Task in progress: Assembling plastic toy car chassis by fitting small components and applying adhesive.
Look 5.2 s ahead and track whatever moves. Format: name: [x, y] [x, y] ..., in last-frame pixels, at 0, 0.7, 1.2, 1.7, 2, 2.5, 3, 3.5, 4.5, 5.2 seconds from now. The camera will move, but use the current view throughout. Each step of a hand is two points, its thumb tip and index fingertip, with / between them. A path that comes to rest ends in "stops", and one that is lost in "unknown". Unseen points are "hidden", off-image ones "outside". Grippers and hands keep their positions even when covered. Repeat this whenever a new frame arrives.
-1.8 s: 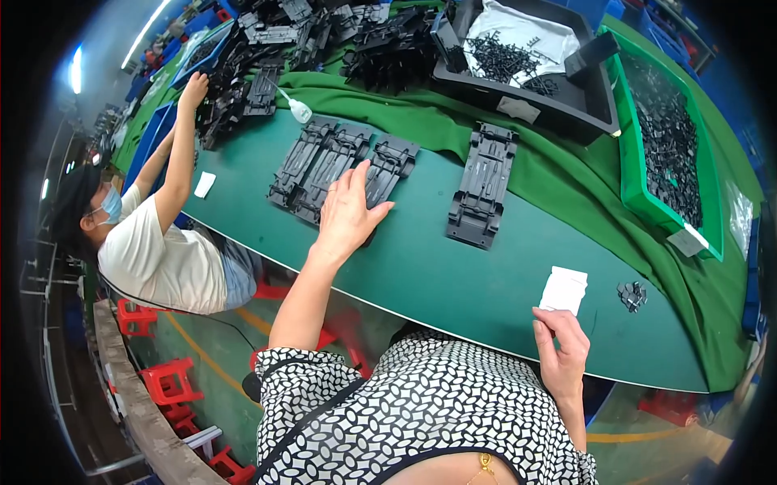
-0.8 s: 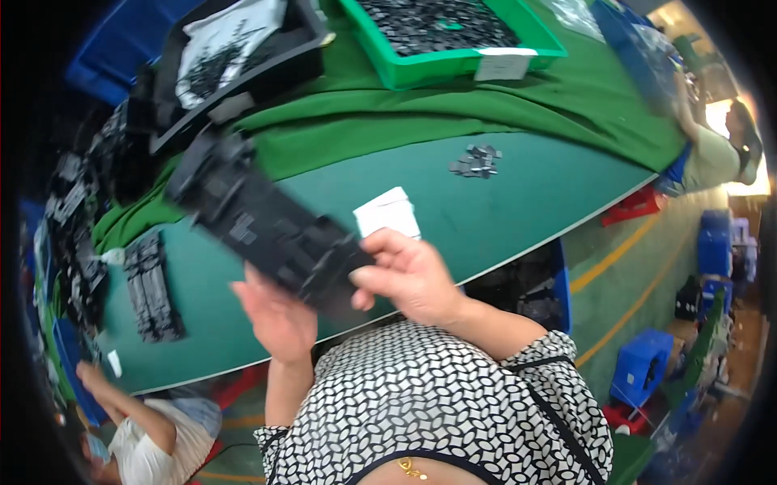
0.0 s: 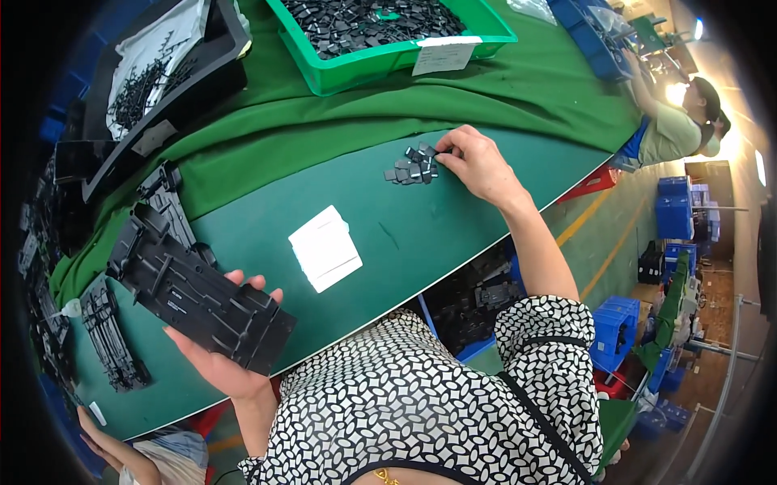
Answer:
black toy car chassis: [198, 292] [205, 300] [202, 313] [206, 310] [206, 308] [208, 309] [210, 308] [209, 311] [197, 318] [199, 321]
small black plastic tab: [437, 152] [401, 202] [332, 242] [324, 240] [323, 242] [331, 232] [332, 233] [326, 239] [305, 326] [304, 325]
left hand: [168, 332]/[202, 268] [175, 338]/[221, 276] [181, 347]/[215, 289] [184, 344]/[220, 285] [183, 344]/[223, 283] [185, 344]/[225, 285] [187, 343]/[226, 283] [186, 343]/[225, 284] [181, 376]/[213, 293] [186, 387]/[221, 295]
right hand: [443, 159]/[444, 148] [406, 201]/[398, 194] [343, 240]/[342, 229] [336, 239]/[336, 232] [334, 239]/[337, 235] [344, 232]/[339, 222] [346, 232]/[341, 221] [345, 239]/[339, 233] [327, 332]/[313, 339] [327, 332]/[314, 339]

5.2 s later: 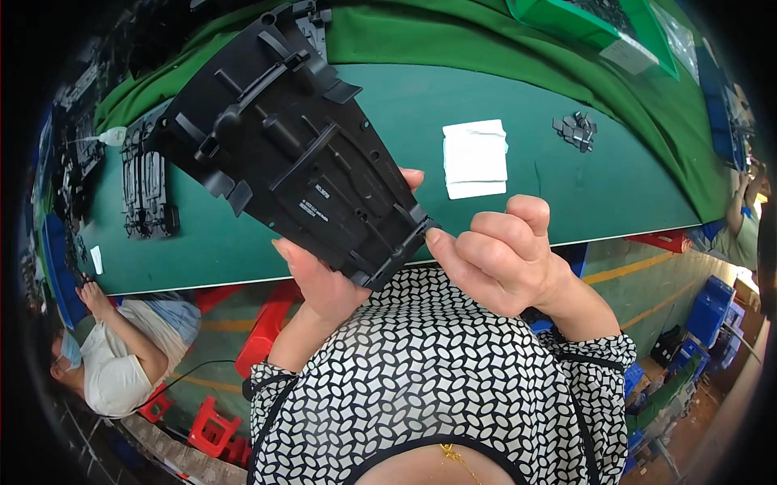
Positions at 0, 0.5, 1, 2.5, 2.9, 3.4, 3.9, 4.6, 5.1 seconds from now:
black toy car chassis: [310, 164] [303, 156] [309, 185] [333, 152] [342, 155] [333, 159] stops
small black plastic tab: hidden hidden hidden [577, 128] [539, 154] [486, 157] [473, 153] stops
left hand: [243, 245]/[355, 146] [245, 226]/[356, 146] [248, 266]/[370, 162] [269, 183]/[368, 145] [280, 178]/[379, 141] stops
right hand: [448, 246]/[441, 245] [467, 240]/[465, 227] [440, 247]/[434, 257] [579, 139]/[582, 129] [546, 164]/[543, 154] [497, 164]/[498, 155] [486, 159]/[488, 152] stops

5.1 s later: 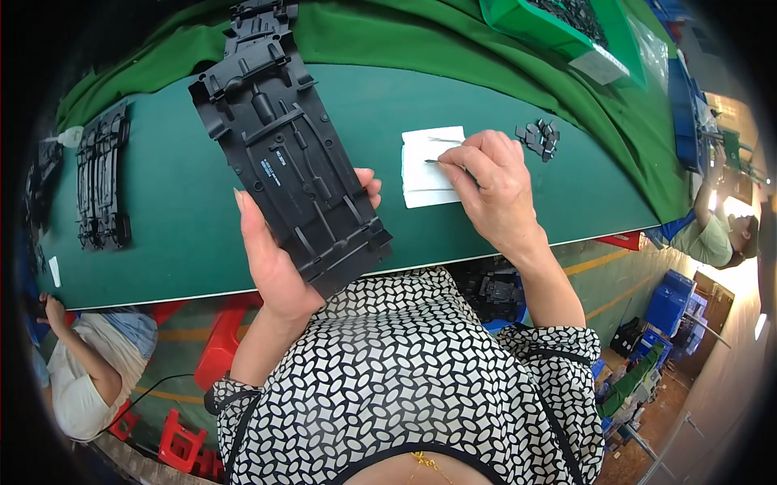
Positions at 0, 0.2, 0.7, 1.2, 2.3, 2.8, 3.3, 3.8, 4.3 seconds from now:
black toy car chassis: [290, 164] [286, 165] [295, 152] [295, 155] [237, 197] [233, 214] [165, 125] [197, 72] [197, 72]
small black plastic tab: [432, 160] [445, 155] [390, 266] [357, 272] [345, 273] [339, 280] hidden hidden hidden
left hand: [231, 194]/[332, 150] [229, 193]/[329, 148] [249, 182]/[346, 140] [258, 194]/[327, 139] [237, 288]/[288, 146] [233, 312]/[288, 153] [122, 142]/[196, 102] [175, 76]/[194, 87] [132, 172]/[100, 159]
right hand: [449, 166]/[452, 162] [463, 166]/[465, 159] [425, 279]/[407, 275] [394, 290]/[378, 279] [364, 280]/[361, 286] [355, 285]/[356, 294] [392, 278]/[387, 280] [382, 285]/[380, 283] [387, 276]/[387, 273]

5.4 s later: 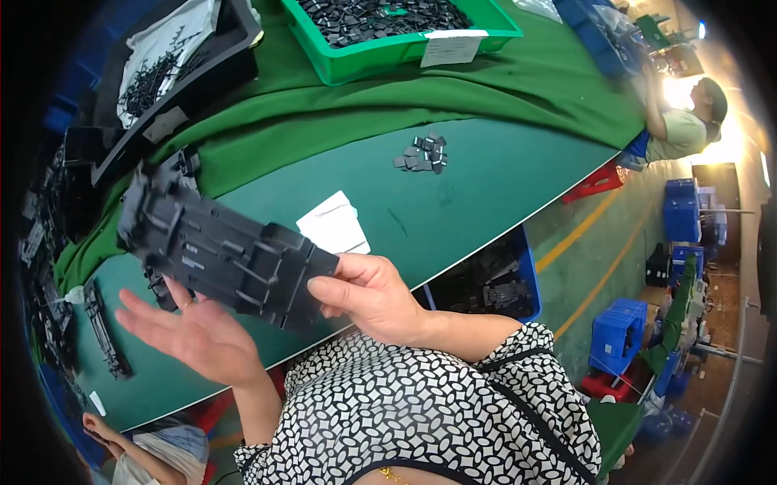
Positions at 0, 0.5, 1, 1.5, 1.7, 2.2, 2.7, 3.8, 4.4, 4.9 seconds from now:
black toy car chassis: [225, 252] [206, 289] [220, 287] [222, 293] [221, 297] [219, 300] [209, 311] stops
small black plastic tab: hidden [435, 165] [437, 165] [440, 165] [438, 167] [350, 221] [329, 230] [338, 225] stops
left hand: [172, 332]/[126, 296] [167, 328]/[204, 251] [188, 320]/[225, 256] [197, 317]/[239, 260] [197, 321]/[240, 262] [201, 312]/[241, 256] [200, 322]/[244, 267] [204, 322]/[251, 266] [206, 325]/[255, 269] [190, 322]/[244, 261]
right hand: [312, 285]/[313, 296] [447, 172]/[446, 163] [445, 165]/[447, 156] [448, 165]/[448, 159] [446, 167]/[446, 159] [365, 219]/[363, 213] [344, 227]/[342, 222] [361, 220]/[353, 220] [357, 238]/[354, 235] [351, 220]/[352, 217]

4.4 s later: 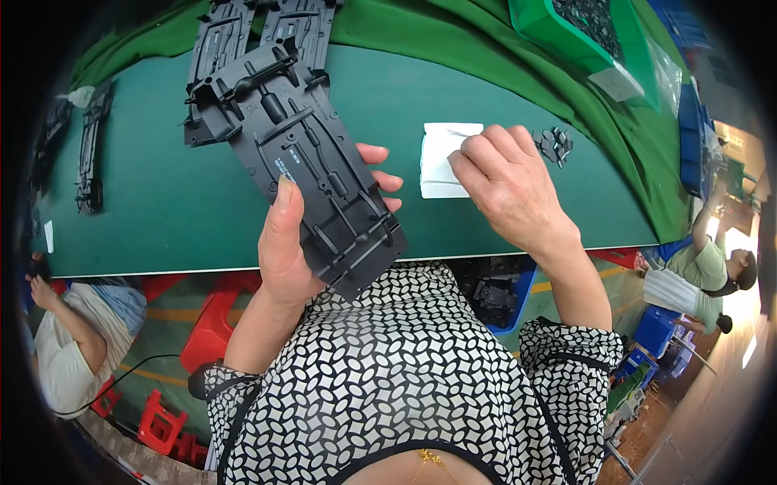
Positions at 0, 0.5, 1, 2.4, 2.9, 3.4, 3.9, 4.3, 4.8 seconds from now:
black toy car chassis: [301, 167] [306, 163] [336, 143] [309, 138] [274, 160] [305, 179] [293, 146] [316, 138] [325, 134]
small black plastic tab: [468, 153] [473, 152] [480, 150] [419, 226] [430, 216] [425, 226] hidden hidden hidden
left hand: [262, 175]/[361, 142] [233, 162]/[351, 125] [258, 118]/[370, 94] [203, 219]/[362, 104] [194, 303]/[346, 120] [226, 340]/[393, 154] [189, 174]/[301, 94] [231, 142]/[335, 98] [243, 133]/[353, 107]
right hand: [473, 178]/[475, 174] [489, 158]/[491, 157] [496, 159]/[497, 153] [442, 256]/[436, 240] [454, 239]/[458, 234] [431, 240]/[421, 258] [558, 180]/[555, 173] [555, 146]/[558, 137] [566, 148]/[569, 138]

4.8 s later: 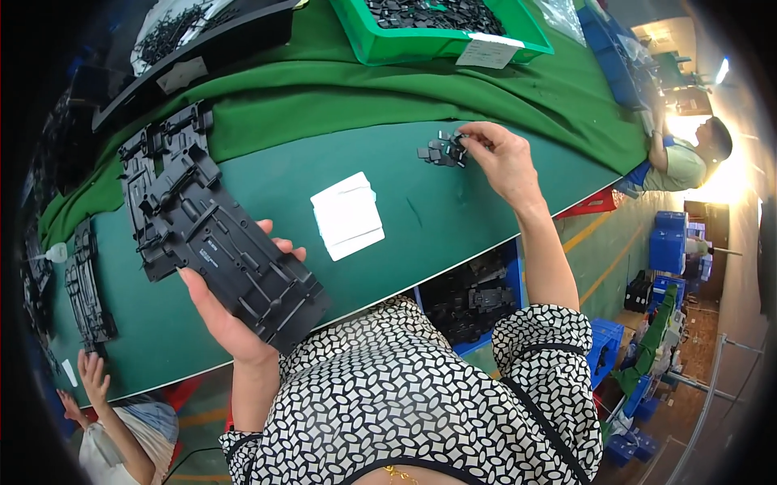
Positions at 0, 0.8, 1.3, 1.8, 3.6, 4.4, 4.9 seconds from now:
black toy car chassis: [233, 249] [231, 257] [232, 257] [232, 257] [238, 246] [238, 247] [186, 285]
small black plastic tab: [460, 136] [353, 206] [356, 204] [355, 208] [309, 329] [317, 330] [309, 321]
left hand: [178, 272]/[244, 218] [177, 277]/[252, 219] [179, 276]/[249, 220] [179, 277]/[248, 221] [188, 280]/[267, 206] [195, 304]/[262, 208] [221, 372]/[222, 225]
right hand: [468, 143]/[467, 131] [370, 207]/[370, 202] [372, 205]/[374, 200] [381, 212]/[373, 207] [349, 335]/[318, 327] [356, 336]/[325, 328] [325, 324]/[331, 328]

